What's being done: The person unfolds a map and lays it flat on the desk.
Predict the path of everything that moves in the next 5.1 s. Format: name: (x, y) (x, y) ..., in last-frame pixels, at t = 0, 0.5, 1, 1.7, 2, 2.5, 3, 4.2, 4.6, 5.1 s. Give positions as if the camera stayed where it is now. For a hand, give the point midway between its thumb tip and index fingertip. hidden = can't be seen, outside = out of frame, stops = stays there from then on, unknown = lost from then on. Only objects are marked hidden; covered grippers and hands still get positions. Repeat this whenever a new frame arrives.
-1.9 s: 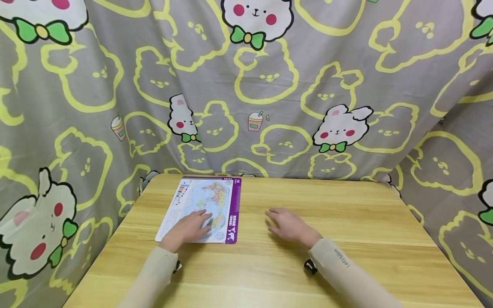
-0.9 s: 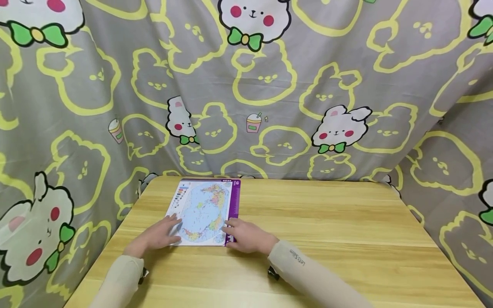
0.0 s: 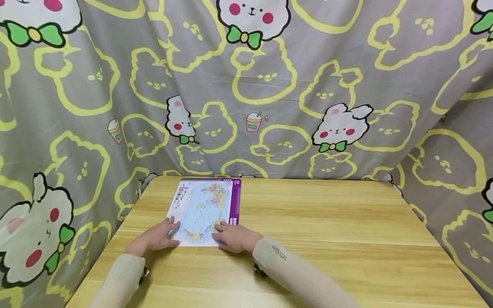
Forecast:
world map with purple border: (202, 210) (209, 213) (217, 213) (230, 214) (236, 214) (245, 215) (253, 214) (269, 214) stops
left hand: (179, 235) (184, 238) (191, 239) (204, 239) (210, 239) (221, 239) (231, 238) (249, 239) stops

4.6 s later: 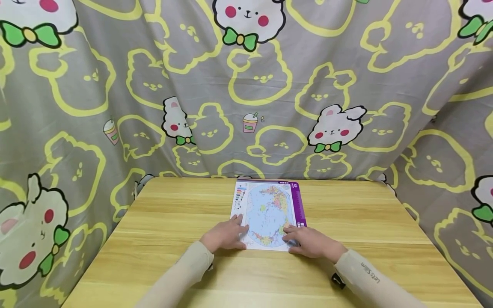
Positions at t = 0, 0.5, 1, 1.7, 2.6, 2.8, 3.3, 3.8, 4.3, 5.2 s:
left hand: (247, 240) (247, 240) (247, 240) (250, 242) (252, 245) (253, 246) (254, 251) (257, 255) unknown
right hand: (287, 247) (286, 247) (287, 245) (291, 240) (293, 238) (294, 237) (297, 237) (298, 236) (299, 234) (300, 229)

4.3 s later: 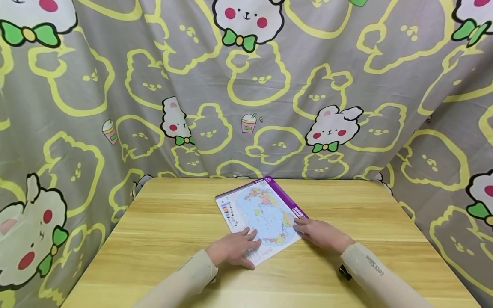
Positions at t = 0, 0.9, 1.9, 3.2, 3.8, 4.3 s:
right hand: (298, 233) (299, 228) (298, 220) (296, 223) (285, 241) (275, 254)

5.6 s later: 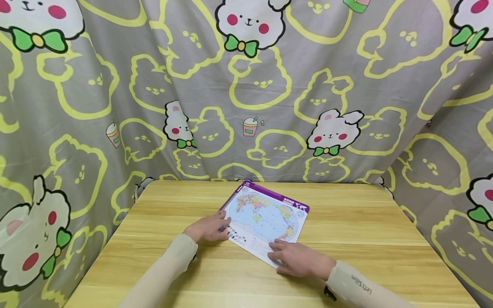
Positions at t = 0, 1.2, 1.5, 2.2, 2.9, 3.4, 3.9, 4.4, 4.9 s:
left hand: (230, 230) (232, 236) (233, 237) (236, 241) (241, 247) (244, 250) (247, 253) unknown
right hand: (272, 266) (280, 260) (282, 258) (288, 252) (291, 246) (294, 243) (296, 241) (297, 238) (299, 236)

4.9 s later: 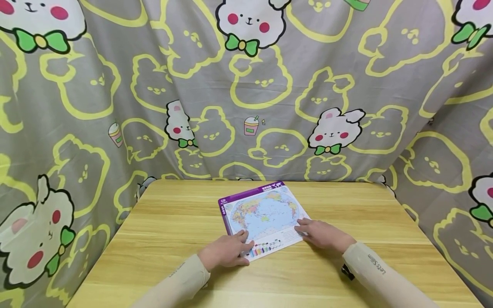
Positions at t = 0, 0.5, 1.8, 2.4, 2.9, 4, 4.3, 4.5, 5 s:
left hand: (253, 257) (256, 260) (264, 264) (269, 264) (271, 264) (253, 243) (242, 233) (238, 227) (234, 224)
right hand: (300, 235) (302, 232) (303, 223) (303, 220) (303, 218) (301, 223) (294, 232) (289, 238) (274, 253)

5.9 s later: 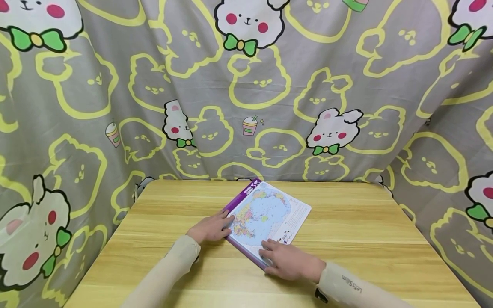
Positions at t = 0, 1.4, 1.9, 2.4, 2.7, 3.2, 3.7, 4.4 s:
left hand: (233, 225) (233, 234) (233, 235) unknown
right hand: (262, 264) (265, 267) (268, 266) (271, 266) (273, 265) (277, 263) (280, 260) (282, 255)

